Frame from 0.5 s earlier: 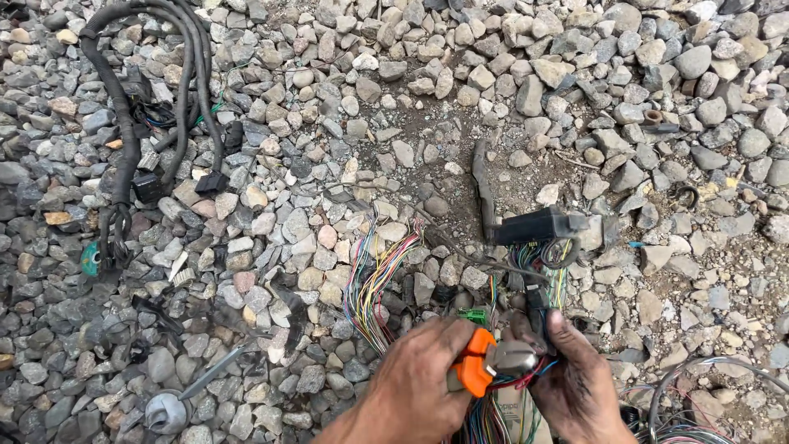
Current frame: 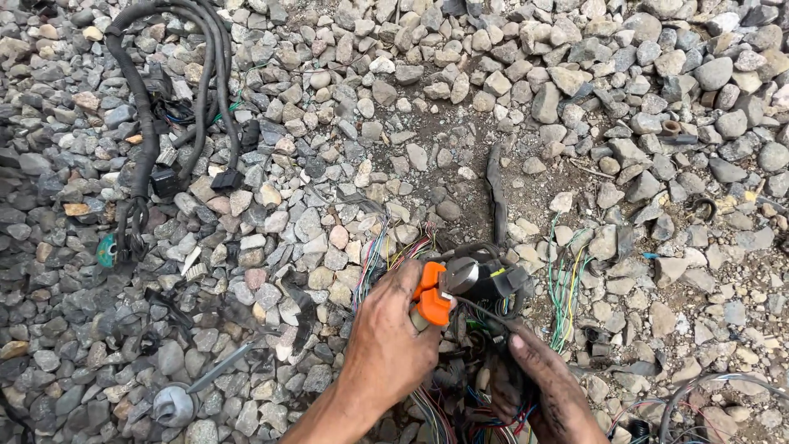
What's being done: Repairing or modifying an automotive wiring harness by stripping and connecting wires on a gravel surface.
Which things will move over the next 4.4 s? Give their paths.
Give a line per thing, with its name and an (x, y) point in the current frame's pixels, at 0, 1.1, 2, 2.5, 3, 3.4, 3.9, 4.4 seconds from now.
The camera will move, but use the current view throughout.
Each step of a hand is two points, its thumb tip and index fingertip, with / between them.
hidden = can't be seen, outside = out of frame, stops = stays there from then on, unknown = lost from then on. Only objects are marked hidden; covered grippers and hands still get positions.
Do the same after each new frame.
orange-handled wire cutters: (439, 289) (422, 294) (402, 272) (401, 289) (407, 311) (416, 320) (417, 323) (413, 328)
multicolored wiring harness with black connector: (491, 335) (473, 339) (457, 328) (488, 317) (493, 320) (485, 327) (479, 333) (479, 336)
left hand: (428, 322)/(428, 286) (449, 334)/(427, 267) (437, 290)/(422, 264) (417, 302)/(396, 273) (364, 343)/(387, 286) (373, 356)/(397, 298) (379, 356)/(395, 300) (379, 355)/(392, 319)
right hand: (516, 333)/(489, 319) (504, 340)/(484, 374) (484, 344)/(491, 332) (498, 327)/(502, 312) (524, 322)/(508, 316) (510, 323)/(495, 316) (498, 331)/(485, 322) (498, 336)/(491, 334)

